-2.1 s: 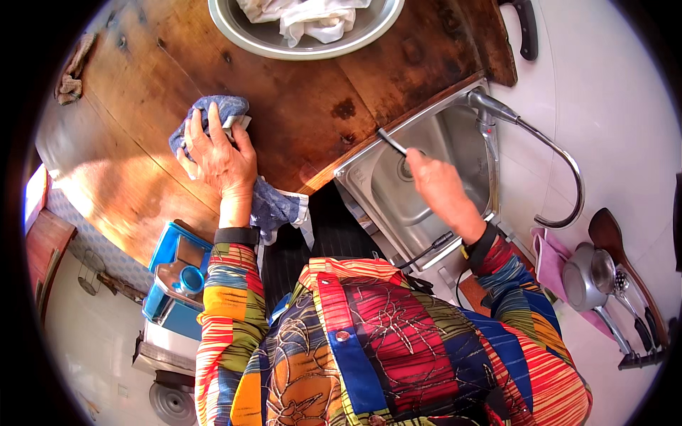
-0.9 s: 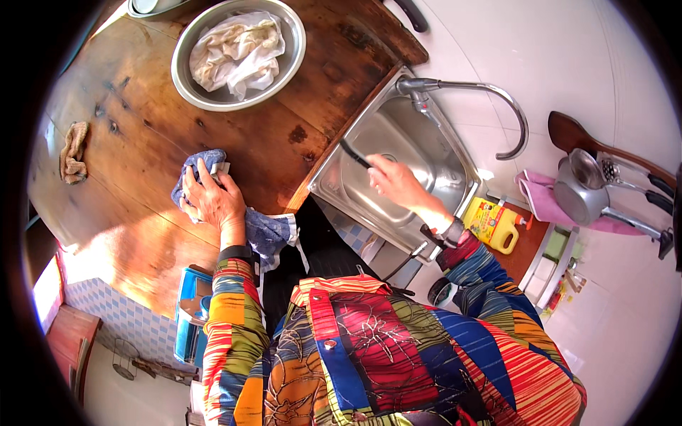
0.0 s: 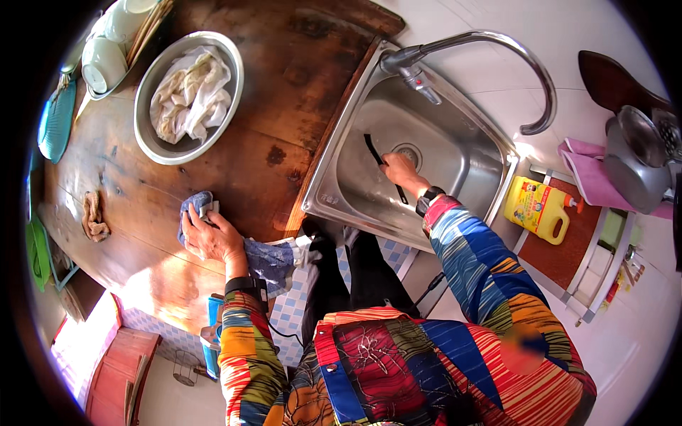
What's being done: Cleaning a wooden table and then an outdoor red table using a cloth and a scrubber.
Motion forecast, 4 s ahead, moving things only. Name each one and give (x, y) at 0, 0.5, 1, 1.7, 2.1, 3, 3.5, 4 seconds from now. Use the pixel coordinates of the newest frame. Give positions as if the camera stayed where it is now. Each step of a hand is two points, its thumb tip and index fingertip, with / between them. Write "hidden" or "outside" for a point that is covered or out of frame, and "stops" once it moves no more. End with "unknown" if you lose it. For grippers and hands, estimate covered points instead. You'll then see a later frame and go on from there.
black long-handled brush: (384, 167) (425, 196) (447, 183) (469, 200) (455, 197) (491, 230) (579, 180) (631, 166)
blue and white cloth: (222, 236) (229, 262) (283, 367) stops
aluminium saucepan: (636, 168) (636, 168) (636, 168) (636, 168) (636, 168) (636, 168) (636, 168) (615, 178)
left hand: (203, 219)/(185, 212) (206, 207)/(187, 200) (284, 196)/(276, 179) (473, 197)/(474, 186) (471, 201)/(471, 188) (511, 216)/(508, 216) (610, 208)/(598, 195) (655, 206)/(646, 192)
right hand: (378, 169)/(382, 167) (438, 193)/(436, 188) (445, 188)/(445, 177) (466, 212)/(467, 209) (451, 212)/(454, 212) (479, 259)/(491, 257) (643, 192)/(662, 198) (659, 175)/(668, 172)

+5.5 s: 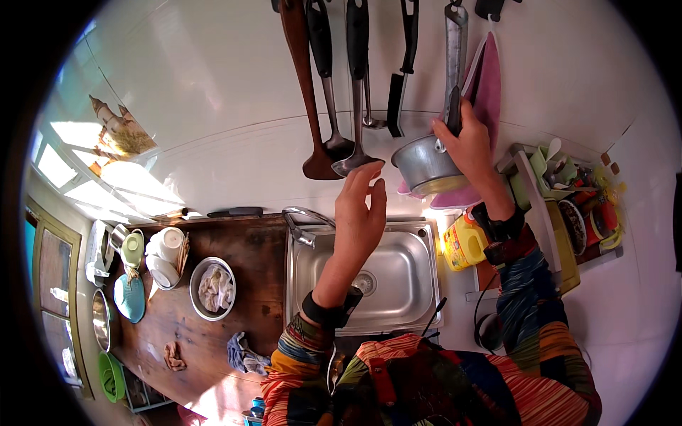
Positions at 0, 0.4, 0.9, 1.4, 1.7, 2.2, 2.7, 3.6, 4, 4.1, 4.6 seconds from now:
blue and white cloth: (245, 356) (245, 356) (250, 350) (255, 319) (266, 272) (304, 320) (339, 276) (359, 273) (354, 281) stops
aluminium saucepan: (429, 165) (411, 157) stops
left hand: (378, 187)/(380, 172) (312, 307)/(314, 302) (281, 372)/(272, 372) (285, 369)/(280, 365) (284, 373)/(281, 368) (282, 355)/(282, 349) (327, 308)/(323, 303) (337, 299)/(331, 290) (347, 303)/(345, 299) (346, 304)/(345, 300) (351, 284)/(353, 289)
right hand: (440, 112)/(456, 91) (422, 143)/(442, 120) (256, 357)/(237, 345) (266, 274)/(259, 262) (282, 265)/(275, 252) (339, 318)/(329, 310) (360, 270)/(348, 265) (388, 271)/(390, 265) (377, 282)/(372, 274) (375, 276)/(372, 265) (367, 275)/(369, 276)

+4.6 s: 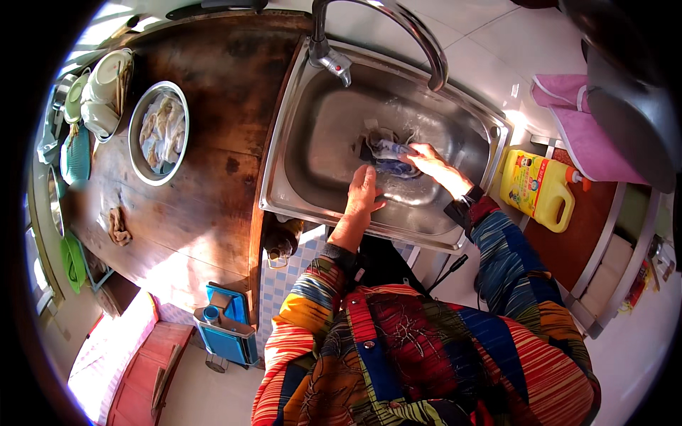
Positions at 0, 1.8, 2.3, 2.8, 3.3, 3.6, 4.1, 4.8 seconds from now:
blue and white cloth: (390, 154) (409, 141) (416, 143) (422, 150) (425, 141) (393, 137) (251, 155) (241, 205)
left hand: (382, 156)/(374, 157) (435, 132)/(404, 116) (391, 120)/(385, 114) (412, 128)/(407, 126) (416, 114)/(412, 114) (366, 113)/(362, 112) (231, 138)/(242, 134) (333, 161)/(329, 144)
right hand: (408, 151)/(407, 151) (428, 128)/(425, 124) (410, 116)/(409, 121) (431, 127)/(421, 129) (455, 121)/(432, 121) (420, 159)/(425, 140) (496, 220)/(495, 213) (500, 278)/(510, 270)

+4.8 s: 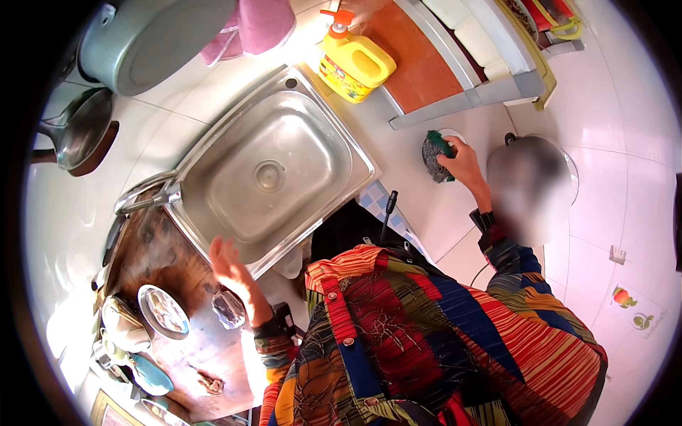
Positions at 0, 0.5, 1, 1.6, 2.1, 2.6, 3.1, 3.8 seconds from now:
steel wool and green pad scrubber: (437, 155) (316, 136) (316, 70) (272, 100) (249, 137) (242, 153) (249, 142) (300, 75)
left hand: (226, 242)/(219, 236) (303, 116)/(316, 112) (307, 56)/(296, 58) (262, 84)/(275, 83) (235, 118)/(245, 125) (225, 136)/(234, 136) (224, 130)/(241, 131) (283, 60)/(290, 55)
right hand: (440, 152)/(444, 135) (340, 94)/(338, 87) (344, 5)/(344, 14) (335, 7)/(338, 15) (341, 3)/(347, 10) (334, 7)/(336, 14) (336, 6)/(339, 13) (336, 6)/(334, 17)

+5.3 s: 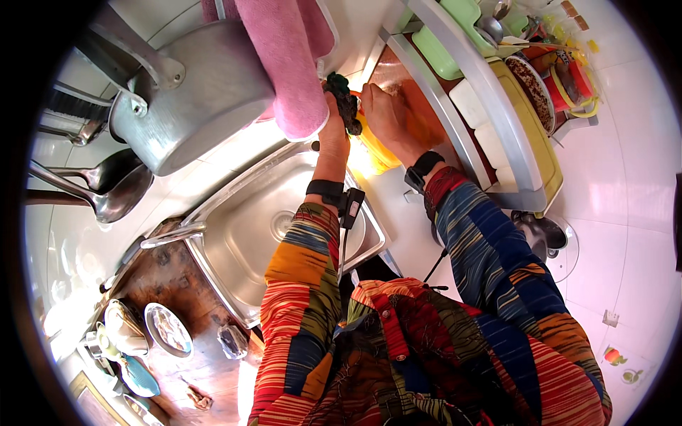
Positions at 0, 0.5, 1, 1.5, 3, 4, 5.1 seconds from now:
blue and white cloth: (232, 341) (232, 341) (232, 341) (232, 341) outside outside outside
steel wool and green pad scrubber: (343, 102) (338, 124) (297, 195) (253, 241) (205, 380) outside outside
left hand: (328, 89)/(327, 78) (321, 110)/(330, 99) (273, 184)/(282, 166) (224, 237)/(228, 218) outside outside outside
right hand: (364, 84)/(367, 95) (363, 84)/(365, 93) (324, 143)/(325, 129) (251, 247)/(239, 221) (214, 384)/(201, 377) outside outside

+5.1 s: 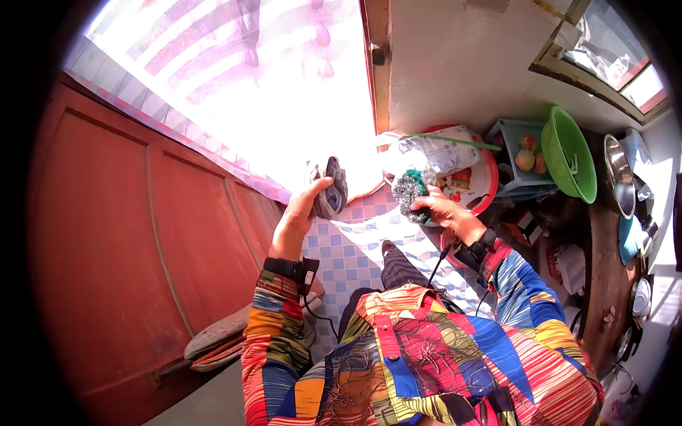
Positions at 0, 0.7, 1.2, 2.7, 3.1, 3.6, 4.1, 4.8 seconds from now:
blue and white cloth: (328, 187) (234, 40) (193, 65) hidden hidden hidden (408, 8) (454, 15)
steel wool and green pad scrubber: (412, 195) (340, 102) (350, 83) (450, 36) (454, 29) (477, 30) (488, 47) (494, 54)
pink striped door curtain: (250, 91) (216, 49) (209, 103) hidden hidden hidden hidden hidden
left hand: (335, 163)/(336, 156) (232, 33)/(225, 37) (195, 69)/(179, 63) (364, 69)/(352, 72) (372, 65)/(361, 68) (369, 35)/(358, 37) (413, 8)/(408, 5) (458, 15)/(456, 13)
right hand: (413, 195)/(406, 184) (336, 104)/(337, 99) (347, 84)/(348, 83) (449, 35)/(450, 36) (453, 28)/(454, 29) (476, 28)/(478, 30) (481, 44)/(490, 47) (495, 52)/(497, 55)

